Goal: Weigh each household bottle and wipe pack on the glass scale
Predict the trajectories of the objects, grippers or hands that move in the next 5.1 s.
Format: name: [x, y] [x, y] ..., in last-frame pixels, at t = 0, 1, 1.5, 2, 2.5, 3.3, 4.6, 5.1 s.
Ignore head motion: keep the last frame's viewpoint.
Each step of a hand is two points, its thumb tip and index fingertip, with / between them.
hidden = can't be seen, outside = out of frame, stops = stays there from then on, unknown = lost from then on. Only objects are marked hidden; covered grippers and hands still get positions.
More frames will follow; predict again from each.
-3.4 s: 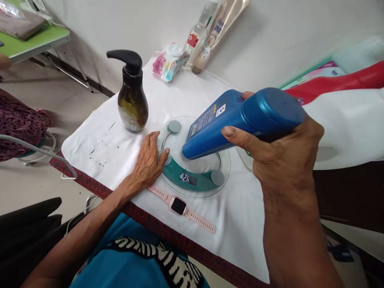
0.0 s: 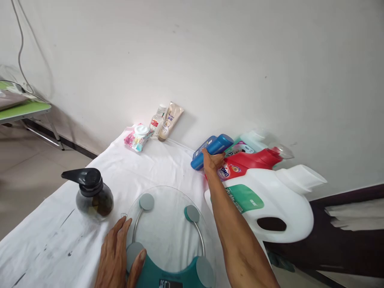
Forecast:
beige Rejoice tube: [170, 121] [182, 137] [194, 153] [198, 204] [205, 218] [205, 218] [217, 187] [215, 171]
left hand: [135, 244]/[130, 220] [134, 243]/[128, 220] [135, 250]/[126, 222] [137, 250]/[127, 222] [135, 249]/[126, 222] [137, 249]/[128, 222] [136, 252]/[126, 221] [134, 253]/[126, 225]

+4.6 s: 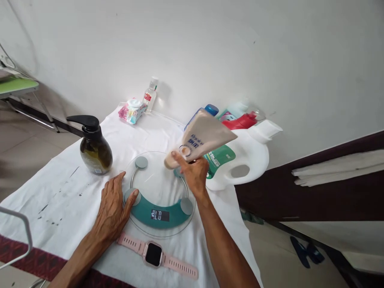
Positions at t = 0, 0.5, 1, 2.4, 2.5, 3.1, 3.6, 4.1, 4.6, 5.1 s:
beige Rejoice tube: [199, 138] [199, 129] [199, 123] [207, 123] stops
clear bottle with red label: [149, 96] [149, 96] [149, 96] [182, 130] [184, 145] [178, 174] [179, 172] stops

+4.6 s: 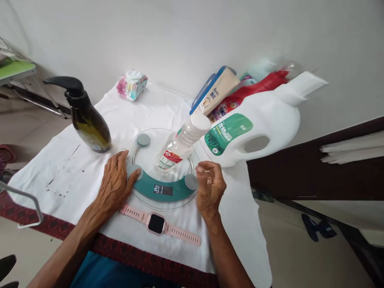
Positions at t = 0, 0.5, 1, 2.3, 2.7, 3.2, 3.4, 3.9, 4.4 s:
clear bottle with red label: [180, 145] [180, 141] [206, 109] stops
dark green pump bottle: [89, 122] [89, 122] [89, 122] [141, 96] [190, 141] [186, 141] [190, 141] stops
right hand: [199, 166]/[199, 166] [163, 142]/[178, 138] [193, 108]/[212, 105] [99, 97]/[117, 91] [166, 137]/[180, 136] [187, 149]/[197, 132] [223, 171]/[210, 167] [218, 175]/[207, 178] [211, 173]/[203, 177]

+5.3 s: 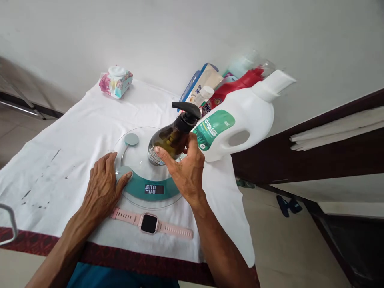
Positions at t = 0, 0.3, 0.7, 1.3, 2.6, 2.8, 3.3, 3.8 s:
dark green pump bottle: [171, 139] [223, 139] [216, 149] [216, 146] stops
pink wet wipes pack: [116, 82] [116, 82] [116, 82] [116, 82] [162, 121] [166, 155] stops
right hand: [153, 145]/[173, 136] [199, 139]/[223, 137] [200, 146]/[220, 147] [120, 107]/[141, 87] [155, 118]/[164, 108] [158, 154]/[172, 135] [200, 170]/[197, 163] [196, 170]/[193, 163]

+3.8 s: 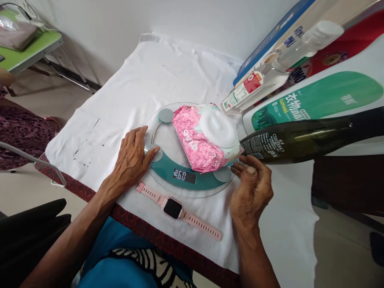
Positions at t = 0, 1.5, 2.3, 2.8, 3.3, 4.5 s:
clear bottle with red label: [270, 74] [270, 74] [270, 74] [270, 74] [277, 60] [216, 106]
pink wet wipes pack: [208, 137] [196, 140] [249, 182] [283, 199] [285, 191] [285, 191]
left hand: [158, 148]/[149, 128] [190, 152]/[222, 111] [261, 202]/[286, 154] [279, 195]/[292, 154] [265, 92]/[263, 55] [230, 133]/[223, 102]
right hand: [250, 166]/[245, 156] [247, 174]/[262, 158] [270, 214]/[309, 194] [313, 216]/[346, 226] [272, 222]/[295, 219] [270, 195]/[252, 201]

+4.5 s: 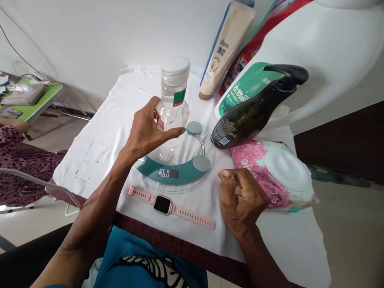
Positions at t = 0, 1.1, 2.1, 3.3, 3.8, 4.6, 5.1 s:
beige Rejoice tube: [224, 48] [224, 48] [224, 48] [224, 48] [224, 48] [213, 35] [166, 86]
clear bottle with red label: [171, 112] [176, 115] [176, 115] [139, 46] stops
left hand: [184, 129]/[172, 109] [122, 123]/[134, 125] [157, 135]/[144, 104] [147, 58]/[138, 57] [155, 48]/[137, 41] [231, 47]/[208, 33] [187, 111]/[163, 84]
right hand: [227, 171]/[221, 181] [214, 164]/[211, 163] [218, 163]/[209, 163] unknown

